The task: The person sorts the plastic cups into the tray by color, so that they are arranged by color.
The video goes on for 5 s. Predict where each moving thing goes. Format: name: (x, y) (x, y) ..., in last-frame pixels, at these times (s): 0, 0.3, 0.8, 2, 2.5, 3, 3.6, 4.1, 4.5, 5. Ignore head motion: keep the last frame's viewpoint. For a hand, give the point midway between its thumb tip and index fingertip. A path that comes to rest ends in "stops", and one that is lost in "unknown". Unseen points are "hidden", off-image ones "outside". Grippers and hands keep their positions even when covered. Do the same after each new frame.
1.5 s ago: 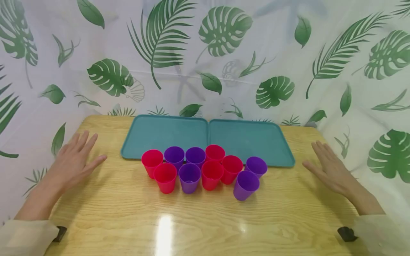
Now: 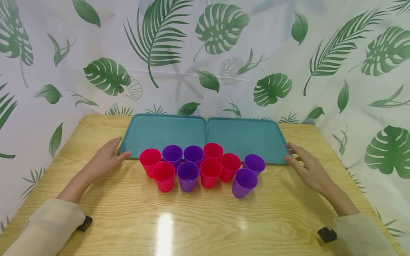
purple plastic cup: (254, 165) (254, 165) (254, 165) (254, 165) (253, 164) (262, 162) (278, 137) (282, 121) (282, 115) (278, 116)
right hand: (286, 148) (284, 149) (271, 156) (259, 160) (257, 160) (263, 156) (281, 132) (286, 117) (286, 111) (281, 112)

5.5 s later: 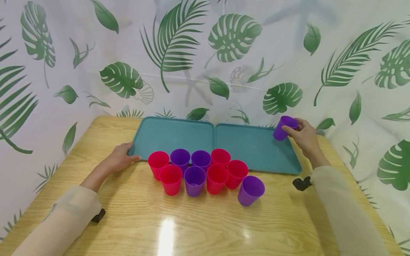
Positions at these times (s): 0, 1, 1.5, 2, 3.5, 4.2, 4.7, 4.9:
right hand: (287, 124) (280, 126) (290, 124) (292, 126) (259, 177) (251, 183) (253, 183) (256, 182)

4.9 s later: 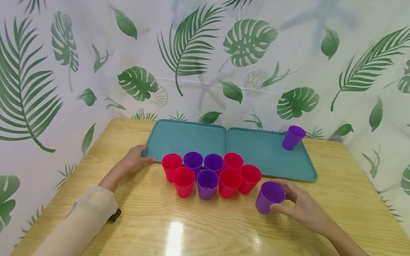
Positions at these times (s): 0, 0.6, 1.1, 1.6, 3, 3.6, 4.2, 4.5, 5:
purple plastic cup: (270, 197) (309, 163) (326, 144) (324, 141) (304, 147) (301, 149) stops
right hand: (270, 188) (310, 157) (326, 140) (324, 137) (304, 142) (302, 143) (309, 138) (317, 129) (281, 128)

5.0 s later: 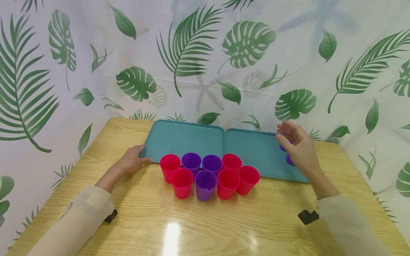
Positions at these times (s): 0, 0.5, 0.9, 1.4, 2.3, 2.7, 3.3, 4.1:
purple plastic cup: (212, 165) (212, 165) (212, 165) (212, 165) (211, 164) (211, 164) (211, 159) (264, 117)
right hand: (279, 129) (240, 139) (225, 151) (219, 158) (217, 160) (216, 160) (217, 152) (270, 109)

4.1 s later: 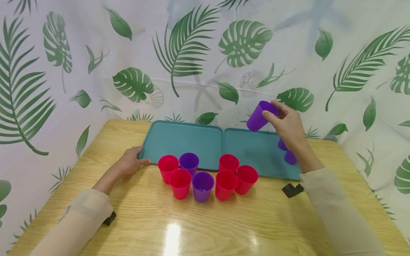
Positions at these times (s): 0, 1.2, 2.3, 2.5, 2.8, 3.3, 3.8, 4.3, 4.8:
purple plastic cup: (261, 116) (266, 134) stops
right hand: (268, 108) (272, 125) (264, 121) (252, 128) (230, 145) (209, 168) (207, 174) stops

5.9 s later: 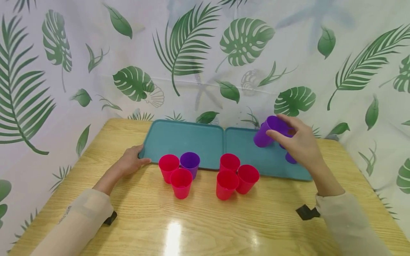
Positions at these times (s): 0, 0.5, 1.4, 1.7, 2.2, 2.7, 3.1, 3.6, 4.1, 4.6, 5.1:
purple plastic cup: (270, 132) (279, 142) (272, 149) stops
right hand: (272, 124) (279, 134) (274, 140) (273, 140) (272, 135) (240, 136) (216, 145) (203, 153) (200, 156) (197, 158) (200, 151)

